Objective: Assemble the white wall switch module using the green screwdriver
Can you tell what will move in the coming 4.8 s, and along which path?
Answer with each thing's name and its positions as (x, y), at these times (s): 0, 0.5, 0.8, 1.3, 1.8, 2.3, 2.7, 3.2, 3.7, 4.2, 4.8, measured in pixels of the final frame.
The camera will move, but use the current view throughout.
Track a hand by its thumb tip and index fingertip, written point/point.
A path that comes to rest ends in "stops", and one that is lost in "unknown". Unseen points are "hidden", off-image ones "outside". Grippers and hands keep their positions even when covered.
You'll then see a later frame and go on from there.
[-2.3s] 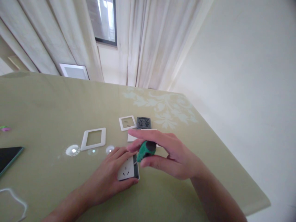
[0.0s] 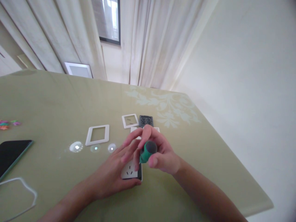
green screwdriver: (146, 155) (145, 157) (148, 153) (154, 151) (154, 143) (147, 146) (148, 146) (152, 154) (150, 158) (185, 133) (180, 128)
white power socket module: (131, 170) (131, 171) (132, 170) (131, 169) (131, 169) (132, 168) (132, 169) (132, 164) (132, 157) (127, 159) (143, 165)
left hand: (137, 176)/(140, 163) (136, 178)/(142, 160) (137, 178)/(141, 163) (136, 178)/(142, 160) (136, 179)/(144, 157) (137, 179)/(143, 156) (137, 179)/(142, 156) (137, 177)/(142, 153) (139, 172)/(140, 148) (125, 177)/(133, 146) (138, 173)/(149, 156)
right hand: (148, 166)/(143, 149) (147, 166)/(143, 151) (159, 142)/(135, 163) (161, 149)/(143, 149) (155, 148)/(151, 138) (144, 147)/(144, 138) (143, 152)/(133, 134) (138, 148)/(143, 144) (139, 152)/(138, 139) (195, 123)/(190, 129) (180, 123)/(178, 124)

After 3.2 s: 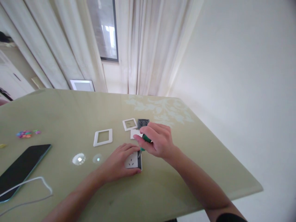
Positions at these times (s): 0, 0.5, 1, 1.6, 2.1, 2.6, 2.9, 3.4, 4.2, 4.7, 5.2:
green screwdriver: (145, 141) (144, 143) (174, 129) (172, 126) (172, 127) (170, 127) (170, 127) (191, 121) (179, 125) (167, 129) (165, 129)
white power socket module: (133, 161) (133, 155) (129, 157) (142, 160) (130, 159) (130, 159) (132, 159) (170, 154) (186, 146) stops
white faceplate frame: (103, 137) (103, 137) (103, 137) (103, 137) (108, 138) (122, 144) (134, 159) (172, 154) (187, 145) stops
white switch back box: (150, 135) (150, 135) (150, 135) (150, 135) (150, 135) (150, 135) (150, 135) (150, 135) (146, 156) (146, 162) (152, 162)
dark gray switch mechanism: (143, 123) (143, 123) (143, 123) (143, 123) (143, 123) (143, 123) (143, 123) (143, 123) (143, 123) (144, 124) (143, 161)
left hand: (138, 170)/(141, 150) (139, 165)/(139, 146) (128, 171)/(133, 145) (138, 167)/(146, 149) (115, 143)/(114, 132) (125, 150)/(122, 137) (135, 169)/(135, 151) (171, 164)/(170, 148) (143, 168)/(148, 171) (144, 129)/(147, 120) (142, 168)/(145, 146)
right hand: (135, 137)/(139, 136) (135, 138)/(135, 132) (180, 118)/(178, 126) (171, 122)/(170, 123) (171, 122)/(169, 123) (170, 123)/(168, 124) (171, 123)/(168, 124) (185, 123)/(189, 124) (175, 129)/(178, 130) (163, 131)/(167, 132) (163, 132)/(166, 133)

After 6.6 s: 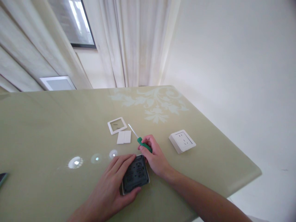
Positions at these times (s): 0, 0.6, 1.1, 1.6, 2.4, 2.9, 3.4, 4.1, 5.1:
green screwdriver: (140, 141) (148, 135) (150, 133) (146, 137) stops
small metal screw: hidden (116, 128) (120, 140) (126, 155) (124, 171) (124, 174) (125, 176) (125, 176) (119, 173)
left hand: (133, 183)/(138, 158) (125, 147)/(125, 138) (119, 126)/(117, 127) (122, 154)/(124, 154) (121, 170)/(126, 173) (122, 177)/(128, 179) (124, 177)/(126, 181) (124, 176)/(125, 181) (126, 185)/(128, 161)
right hand: (139, 147)/(142, 144) (147, 140)/(151, 138) (149, 138)/(153, 135) (145, 143)/(149, 140) stops

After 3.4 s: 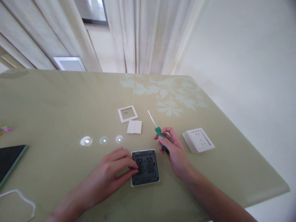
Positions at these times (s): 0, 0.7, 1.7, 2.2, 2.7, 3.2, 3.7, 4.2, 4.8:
green screwdriver: (158, 131) (159, 131) (158, 132) (156, 133) (156, 133) (156, 133) (156, 132) (156, 133) (165, 136)
white switch back box: (145, 169) (145, 169) (143, 168) (143, 168) (143, 168) (143, 169) (143, 168) (144, 167) (144, 160)
dark gray switch mechanism: (145, 168) (145, 168) (144, 168) (143, 167) (144, 168) (144, 170) (143, 168) (143, 166) (144, 159)
small metal screw: (138, 170) (138, 170) (133, 166) stops
left hand: (134, 168)/(136, 172) (134, 167)/(135, 172) (136, 176)/(139, 153) (135, 181)/(143, 153) (135, 185)/(142, 153) (136, 186)/(141, 157) (135, 183)/(140, 154) (137, 182)/(142, 152) (139, 174)/(141, 148)
right hand: (158, 136)/(162, 136) (158, 136)/(162, 136) (157, 137)/(161, 137) (156, 138)/(159, 137) (156, 138)/(160, 137) (156, 138)/(159, 137) (156, 138)/(160, 137) (156, 138)/(160, 137) (164, 133)/(174, 115)

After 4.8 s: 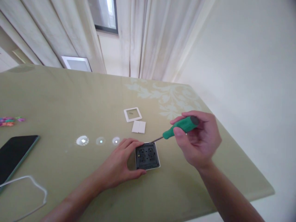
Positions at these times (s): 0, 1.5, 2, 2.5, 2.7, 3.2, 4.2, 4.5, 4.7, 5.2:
green screwdriver: (172, 132) (148, 134) (141, 143) (144, 146) (146, 148) (146, 141) (147, 143) (152, 147) (147, 142) (157, 146)
right hand: (170, 131)/(180, 115) (145, 136)/(143, 119) (149, 147)/(131, 131) (143, 152)/(141, 135) (145, 151)/(141, 139) (150, 146)/(140, 121) (151, 155)/(140, 130) (144, 152)/(148, 132) (149, 149)/(137, 129) (147, 146)/(144, 134)

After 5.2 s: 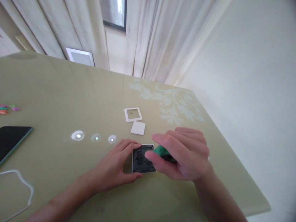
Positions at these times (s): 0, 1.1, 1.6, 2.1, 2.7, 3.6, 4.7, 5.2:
green screwdriver: (159, 152) (146, 153) (146, 148) (149, 148) (152, 107) (152, 110) stops
white switch back box: (143, 160) (143, 162) (144, 161) (144, 164) (144, 173) (158, 176) stops
dark gray switch mechanism: (143, 158) (142, 161) (143, 160) (143, 164) (144, 172) (158, 175) stops
left hand: (139, 172)/(143, 148) (139, 171)/(144, 148) (139, 172)/(144, 148) (137, 171)/(143, 149) (145, 181)/(148, 155) (132, 112)/(131, 113) (153, 166)/(157, 171) (153, 167)/(157, 171)
right hand: (148, 152)/(146, 137) (146, 160)/(133, 142) (148, 155)/(142, 142) (141, 163)/(147, 143) (156, 111)/(162, 110) (158, 112)/(158, 111) stops

